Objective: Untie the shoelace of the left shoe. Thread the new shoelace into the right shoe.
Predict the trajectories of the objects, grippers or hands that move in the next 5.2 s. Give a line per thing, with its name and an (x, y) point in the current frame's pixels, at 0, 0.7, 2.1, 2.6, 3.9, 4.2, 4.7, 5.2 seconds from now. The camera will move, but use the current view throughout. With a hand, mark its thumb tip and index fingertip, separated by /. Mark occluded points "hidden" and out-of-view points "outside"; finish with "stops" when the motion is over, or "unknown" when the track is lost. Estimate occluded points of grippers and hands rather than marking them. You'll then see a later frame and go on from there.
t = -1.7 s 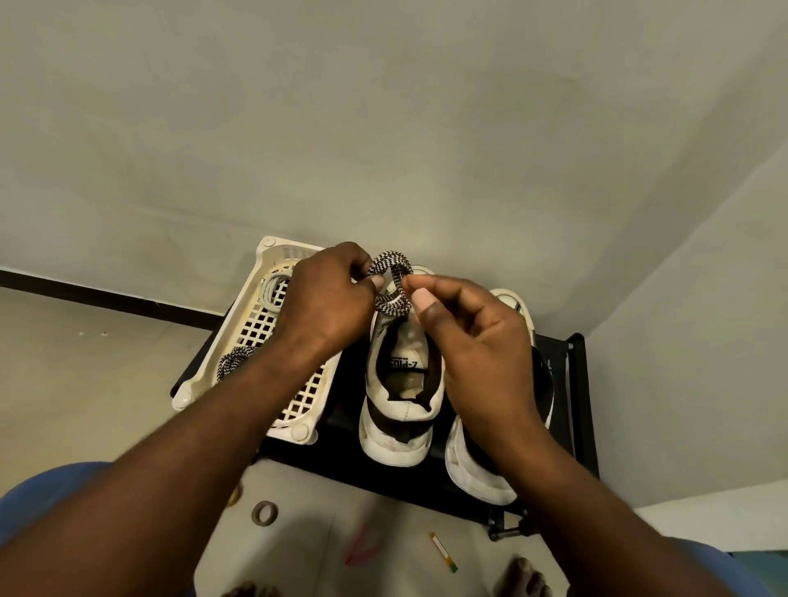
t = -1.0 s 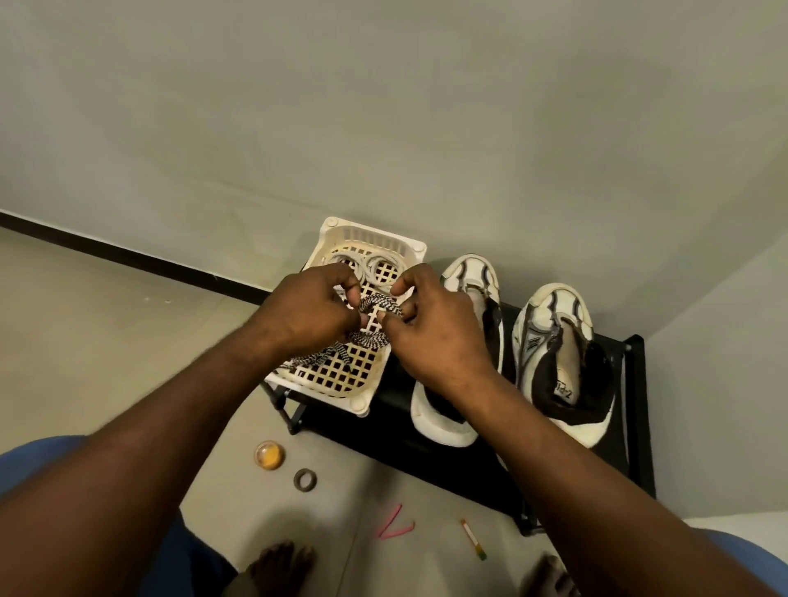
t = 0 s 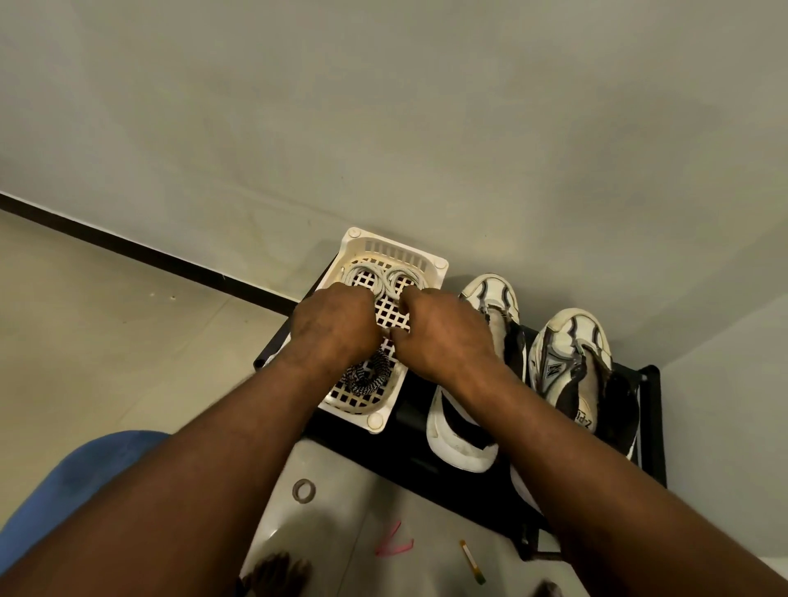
light grey shoelace: (403, 282) hidden (505, 306) (540, 304) (531, 306) (545, 314) (531, 314) (528, 313)
white and black sneaker: (576, 388) (576, 388) (576, 388) (576, 388) (613, 415) (604, 417) (591, 422) (590, 424)
left hand: (376, 324)/(363, 312) (408, 310)/(420, 294) (480, 255)/(489, 241) (503, 330)/(508, 312) (591, 355)/(581, 337) (576, 353)/(582, 348) (581, 364)/(584, 359) (579, 364)/(592, 360)
right hand: (393, 324)/(406, 303) (476, 333)/(485, 320) (603, 260)/(595, 256) (610, 316)/(607, 319) (612, 342)/(615, 343) (648, 339)/(644, 336) (597, 361)/(598, 355) (595, 358)/(612, 354)

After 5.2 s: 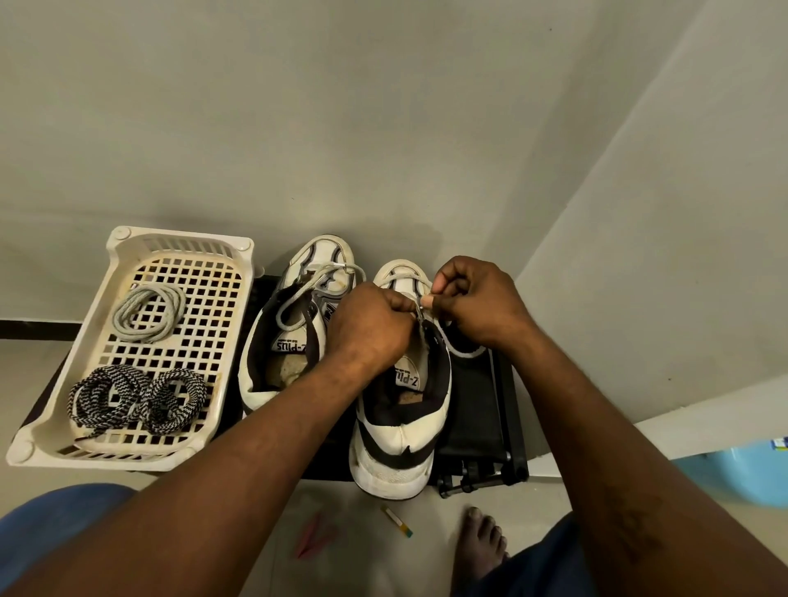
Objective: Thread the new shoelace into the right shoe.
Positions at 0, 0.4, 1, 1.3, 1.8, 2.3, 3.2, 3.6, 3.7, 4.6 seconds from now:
light grey shoelace: (355, 275) (355, 273) (347, 271) (340, 268) (394, 328) (410, 317) (399, 307) (421, 297) (441, 295) (401, 275)
white and black sneaker: (403, 384) (403, 383) (401, 382) (402, 381) (401, 380) (402, 380) (400, 381) (400, 383) (399, 382) (387, 373)
left hand: (410, 314)/(422, 306) (410, 310)/(415, 314) (406, 311)/(411, 319) (417, 303)/(419, 307) (391, 297)/(367, 308) (389, 336)/(374, 326) (405, 327)/(371, 321) (403, 298)/(376, 314) (394, 293)/(369, 315) (359, 242)/(365, 249)
right hand: (425, 303)/(437, 295) (420, 303)/(429, 307) (417, 324)/(424, 298) (428, 310)/(438, 292) (419, 306)/(436, 294) (426, 310)/(436, 295) (417, 294)/(427, 295) (454, 260)/(451, 261) (486, 261)/(481, 258) (447, 266)/(444, 287)

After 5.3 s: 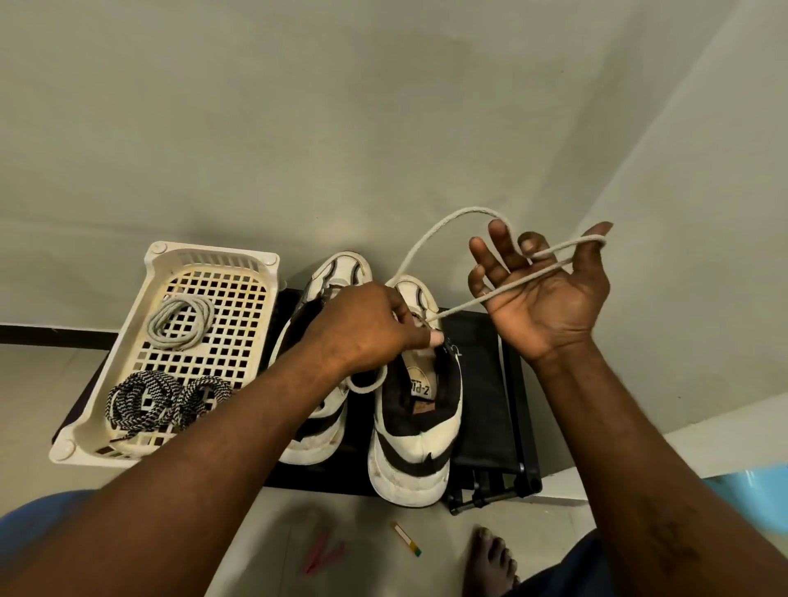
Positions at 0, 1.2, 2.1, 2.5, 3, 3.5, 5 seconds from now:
light grey shoelace: (492, 286) (399, 304) (429, 312) (431, 300) (420, 301) (418, 303) (411, 326)
left hand: (438, 331)/(409, 333) (410, 232)/(410, 265) (402, 267)/(413, 269) (401, 282)/(404, 284) (401, 288)/(403, 291) (407, 303)/(396, 305) (395, 336)/(413, 325)
right hand: (580, 225)/(518, 249) (438, 324)/(443, 315) (426, 296)/(422, 274) (439, 299)/(441, 283) (404, 310)/(408, 276) (424, 300)/(418, 296) (420, 331)/(420, 333)

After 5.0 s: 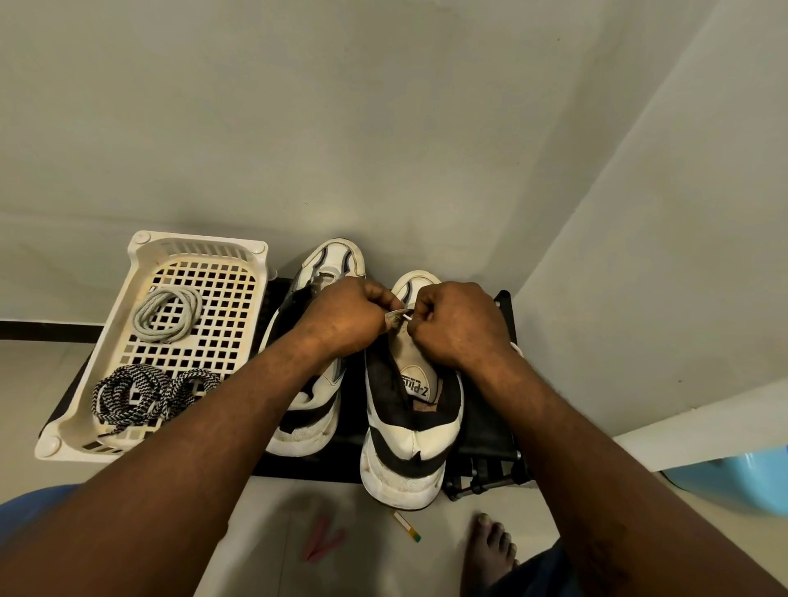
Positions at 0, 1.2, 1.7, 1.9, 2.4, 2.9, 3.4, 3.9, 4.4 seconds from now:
light grey shoelace: (404, 314) (406, 310) (405, 298) (397, 305) (395, 313) (408, 313) (366, 338) (419, 312) (451, 275)
left hand: (388, 324)/(406, 313) (402, 299)/(400, 308) (392, 248)/(398, 258) (381, 277)/(382, 288) (414, 263)/(413, 290) (376, 317)/(370, 307) (371, 272)/(364, 297) (382, 313)/(381, 299) (396, 299)/(402, 304)
right hand: (414, 319)/(414, 320) (416, 312)/(415, 292) (406, 315)/(408, 285) (403, 312)/(404, 285) (401, 319)/(402, 291) (407, 318)/(405, 281) (405, 317)/(405, 287) (443, 324)/(449, 322) (477, 269)/(456, 259)

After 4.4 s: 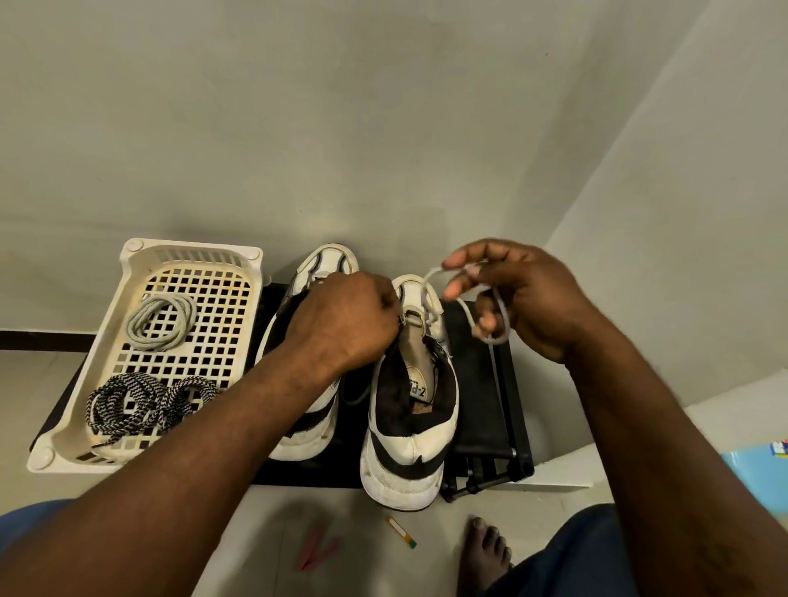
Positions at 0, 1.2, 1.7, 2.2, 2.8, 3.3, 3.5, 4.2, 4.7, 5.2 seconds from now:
light grey shoelace: (446, 281) (419, 317) (404, 314) (412, 314) (420, 313) (477, 176) outside hidden hidden (498, 256)
left hand: (392, 305)/(398, 310) (391, 308)/(391, 300) (386, 314)/(384, 314) (378, 318)/(378, 322) (380, 287)/(400, 291) outside unknown
right hand: (471, 275)/(450, 265) (426, 318)/(439, 323) (411, 322)/(435, 319) (419, 330)/(435, 328) (453, 259)/(439, 278) outside unknown

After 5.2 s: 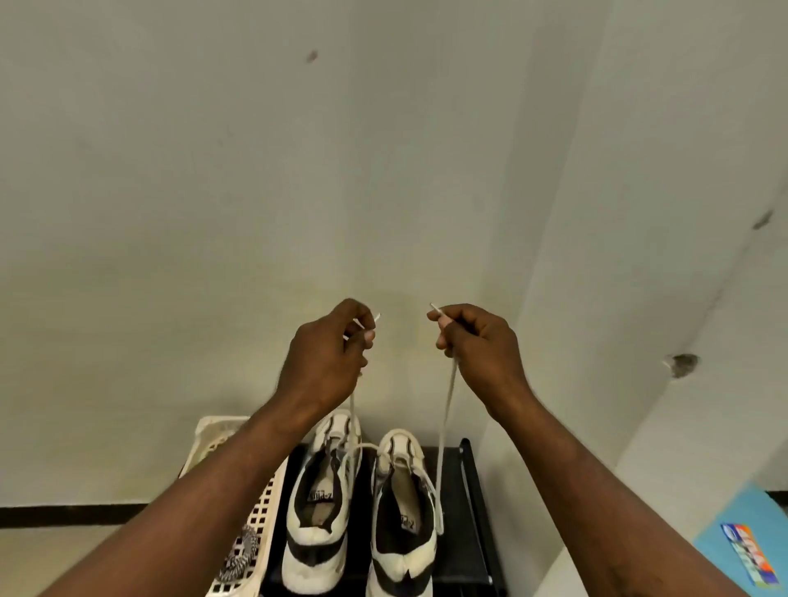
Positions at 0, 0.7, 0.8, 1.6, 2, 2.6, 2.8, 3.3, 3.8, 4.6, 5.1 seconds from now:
light grey shoelace: (425, 431) (400, 463) (398, 469) (389, 470) (390, 472) (397, 477) (392, 471) (386, 465) (366, 455) (385, 464) (365, 483)
white and black sneaker: (403, 517) (403, 517) (403, 517) (383, 477) (387, 478) (376, 468) (373, 472) (371, 469) (376, 469) (363, 476) (363, 476)
left hand: (364, 330)/(373, 327) (401, 468)/(386, 471) (404, 474)/(390, 476) (369, 481)/(387, 474) (381, 474)/(389, 476) (378, 464)/(385, 467) (369, 450)/(378, 454) (367, 478)/(370, 477) (374, 419)/(363, 436) (389, 468)/(383, 480) (371, 430)/(378, 437)
right hand: (448, 318)/(434, 315) (414, 468)/(408, 464) (412, 470)/(407, 470) (396, 467)/(396, 478) (401, 472)/(399, 485) (396, 492)/(395, 478) (399, 486)/(402, 473) (395, 480)/(403, 467) (398, 477)/(407, 458) stops

